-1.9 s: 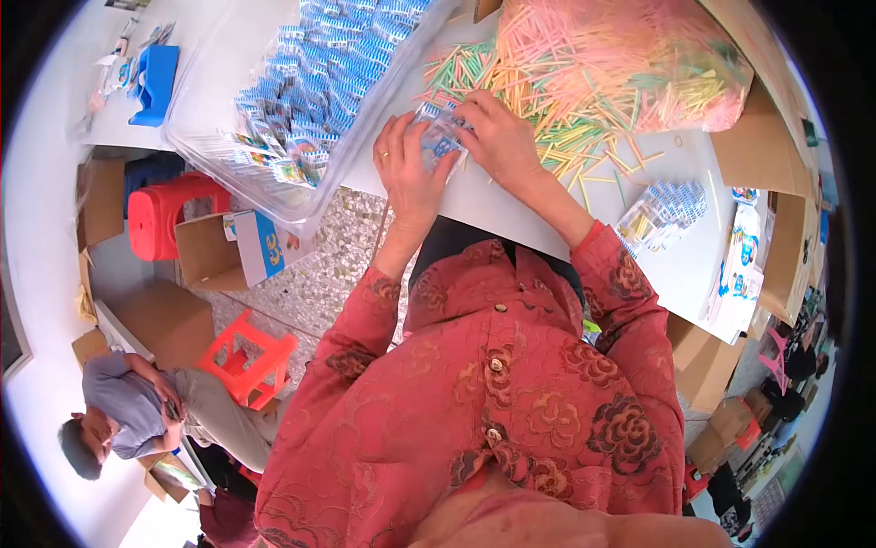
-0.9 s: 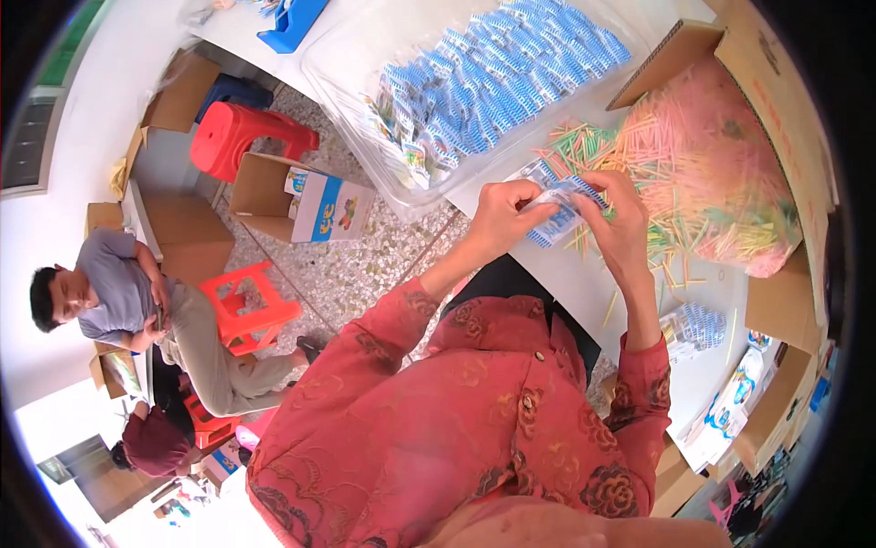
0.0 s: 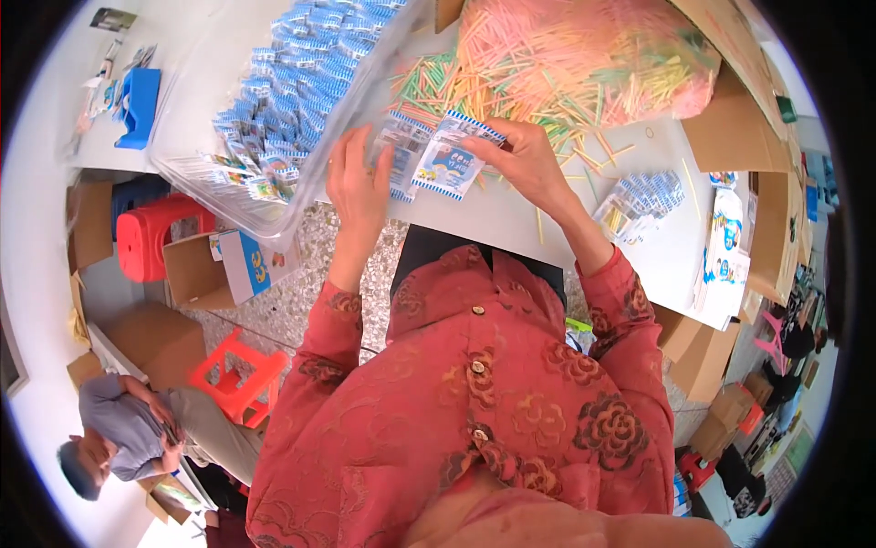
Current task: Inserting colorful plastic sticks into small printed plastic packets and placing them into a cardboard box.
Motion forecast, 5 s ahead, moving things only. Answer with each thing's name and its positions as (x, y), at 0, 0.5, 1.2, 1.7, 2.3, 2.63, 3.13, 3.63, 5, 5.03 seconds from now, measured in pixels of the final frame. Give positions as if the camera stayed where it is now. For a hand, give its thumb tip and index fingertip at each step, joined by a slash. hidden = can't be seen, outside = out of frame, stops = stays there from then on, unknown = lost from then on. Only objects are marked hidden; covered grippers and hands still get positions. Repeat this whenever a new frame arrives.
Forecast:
blue and white printed plastic packet: (453, 156) (468, 181) (482, 202) (490, 222) (498, 224) (501, 234) (502, 231) (461, 203) (466, 208) (466, 208)
left hand: (386, 144)/(373, 136) (454, 186)/(449, 191) (464, 209)/(461, 208) (479, 223)/(466, 224) (476, 226)/(476, 224) (488, 239)/(484, 232) (491, 229)/(492, 221) (460, 210)/(452, 205) (465, 215)/(457, 208) (465, 215)/(457, 208)
right hand: (467, 146)/(469, 148) (476, 167)/(481, 163) (503, 193)/(500, 161) (515, 216)/(515, 193) (516, 246)/(517, 235) (518, 250)/(522, 242) (521, 248)/(523, 242) (559, 170)/(541, 144) (550, 156)/(542, 143) (554, 154)/(545, 140)

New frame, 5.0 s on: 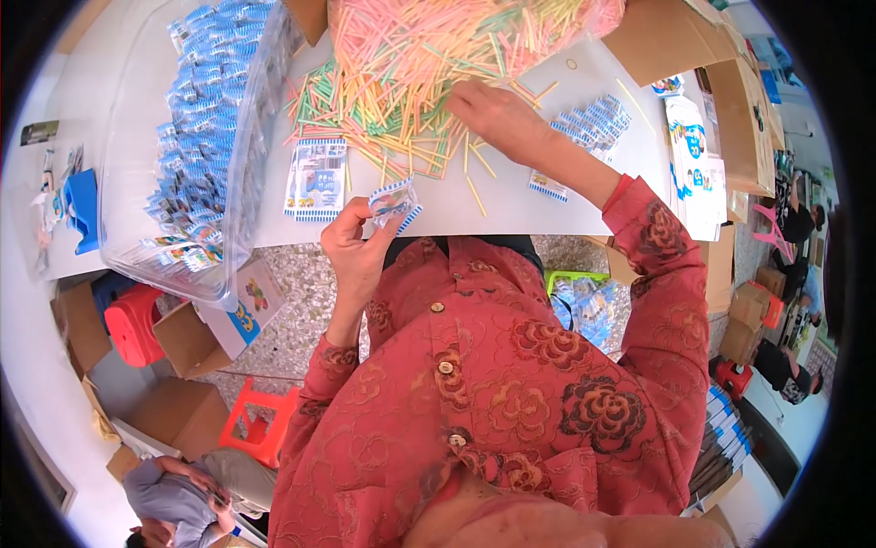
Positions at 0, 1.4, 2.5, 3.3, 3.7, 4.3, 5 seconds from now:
blue and white printed plastic packet: (394, 207) (443, 195) (438, 188) (440, 165) (452, 139) (437, 131) (442, 137)
bunch of yellow plastic sticks: hidden (534, 150) (483, 166) (485, 138) (467, 118) hidden hidden
left hand: (396, 215)/(385, 211) (426, 203)/(425, 194) (434, 193)/(429, 184) (440, 170)/(435, 158) (445, 156)/(440, 139) (433, 152)/(432, 133) (432, 155)/(431, 136)
right hand: (472, 119)/(458, 109) (511, 160)/(506, 148) (469, 180)/(467, 167) (474, 153)/(471, 137) (471, 106)/(461, 99) (475, 87)/(460, 73) (462, 108)/(439, 77)

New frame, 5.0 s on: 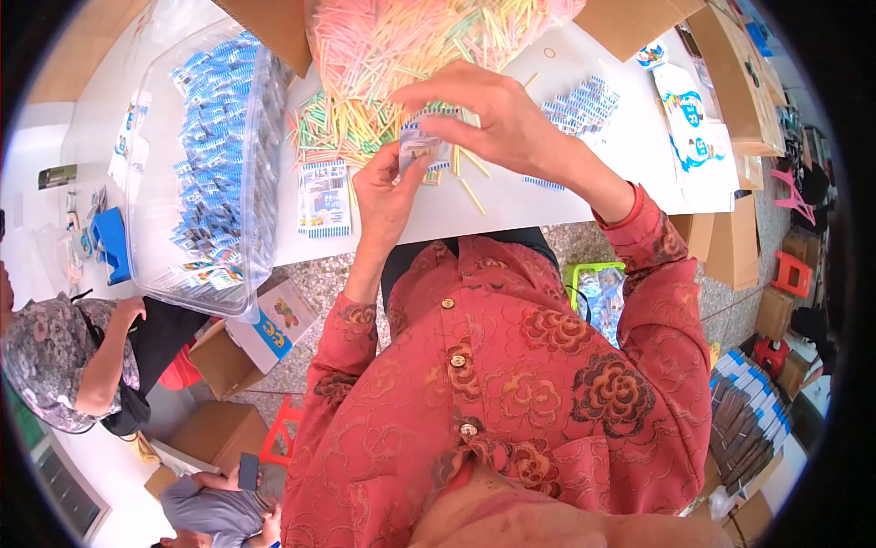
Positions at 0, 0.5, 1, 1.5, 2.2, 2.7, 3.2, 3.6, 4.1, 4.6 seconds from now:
blue and white printed plastic packet: (426, 144) (444, 178) (462, 183) (442, 185) (542, 162) (541, 151) (545, 181) (549, 169) (558, 148) (565, 140)
left hand: (423, 162)/(420, 145) (396, 144)/(415, 140) (453, 211)/(443, 186) (434, 199)/(421, 168) (421, 202)/(415, 181) (435, 201)/(417, 172) (531, 197)/(526, 184) (535, 191)/(532, 172) (425, 202)/(415, 177) (412, 183)/(408, 155)
right hand: (434, 114)/(407, 90) (447, 126)/(425, 97) (494, 161)/(490, 146) (469, 188)/(472, 179) (551, 149)/(550, 138) (563, 146)/(564, 136) (553, 178)/(554, 164) (555, 172)/(555, 159) (566, 146)/(583, 129) (578, 141)/(597, 124)

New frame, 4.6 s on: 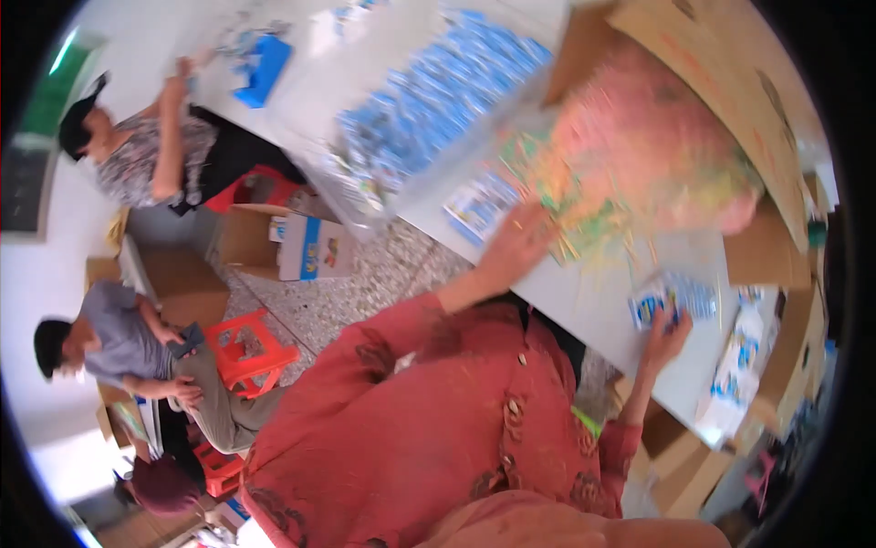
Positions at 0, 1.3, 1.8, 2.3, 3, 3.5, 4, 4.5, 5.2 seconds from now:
blue and white printed plastic packet: (482, 207) (483, 200) (483, 195) (514, 233) (542, 259) (541, 286) (542, 287) (526, 261) (524, 263)
left hand: (540, 249)/(557, 229) (478, 210)/(472, 186) (473, 207)/(474, 198) (505, 233)/(502, 227) (533, 260)/(523, 259) (528, 286)/(528, 281) (535, 295)/(526, 287) (516, 272)/(507, 268) (516, 274)/(500, 271)
right hand: (658, 313)/(679, 311) (530, 229)/(530, 210) (501, 195)/(499, 166) (525, 223)/(531, 218) (566, 280)/(576, 254) (560, 312)/(561, 297) (571, 284)/(573, 271) (598, 266)/(582, 237) (572, 251)/(575, 241)

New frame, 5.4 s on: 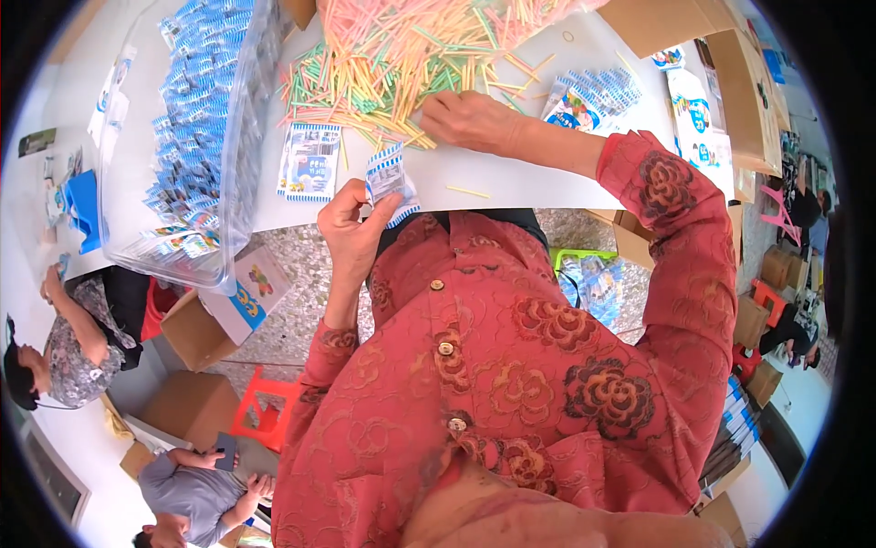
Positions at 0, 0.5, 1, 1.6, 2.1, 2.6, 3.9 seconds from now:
blue and white printed plastic packet: (391, 184) (395, 181) (436, 156) (459, 153) (469, 149) (479, 149) (465, 122)
bunch of green and yellow plastic sticks: hidden (442, 98) (502, 70) (526, 90) (550, 88) (542, 94) (506, 84)
left hand: (394, 198)/(379, 205) (395, 193)/(380, 202) (435, 169)/(423, 172) (455, 168)/(444, 165) (463, 163)/(453, 160) (476, 159)/(463, 156) (459, 129)/(455, 126)
right hand: (441, 126)/(438, 117) (457, 106)/(445, 90) (501, 79)/(501, 67) (517, 96)/(504, 89) (552, 86)/(530, 75) (535, 93)/(525, 96) (496, 82)/(478, 67)

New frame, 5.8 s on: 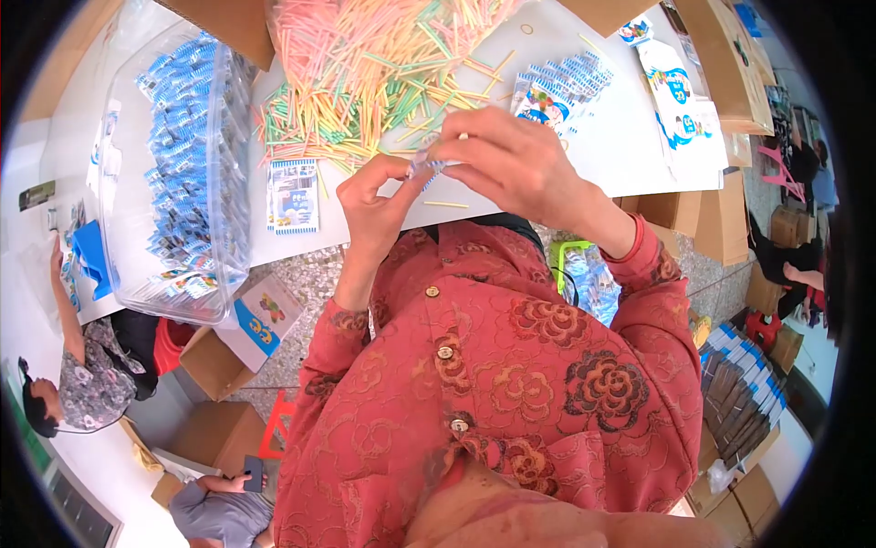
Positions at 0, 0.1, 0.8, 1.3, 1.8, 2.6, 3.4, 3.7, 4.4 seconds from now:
blue and white printed plastic packet: (426, 166) (428, 186) (381, 186) (392, 180) (403, 177) (421, 172) (415, 136) (412, 140) (405, 134)
small bunch of yellow plastic sticks: hidden hidden hidden (439, 94) (473, 93) (446, 136) (418, 107) (433, 102) (410, 105)
left hand: (418, 174)/(410, 173) (419, 187)/(414, 183) (376, 199)/(370, 196) (384, 194)/(376, 191) (392, 191)/(386, 189) (411, 183)/(405, 180) (408, 151)/(398, 153) stops
right hand: (455, 167)/(446, 145) (464, 192)/(452, 183) (457, 104)/(458, 81) (455, 101)/(448, 90) (468, 97)/(468, 92) (436, 150)/(435, 144) (430, 97)/(419, 94) (436, 90)/(425, 84) (408, 113)/(389, 101)

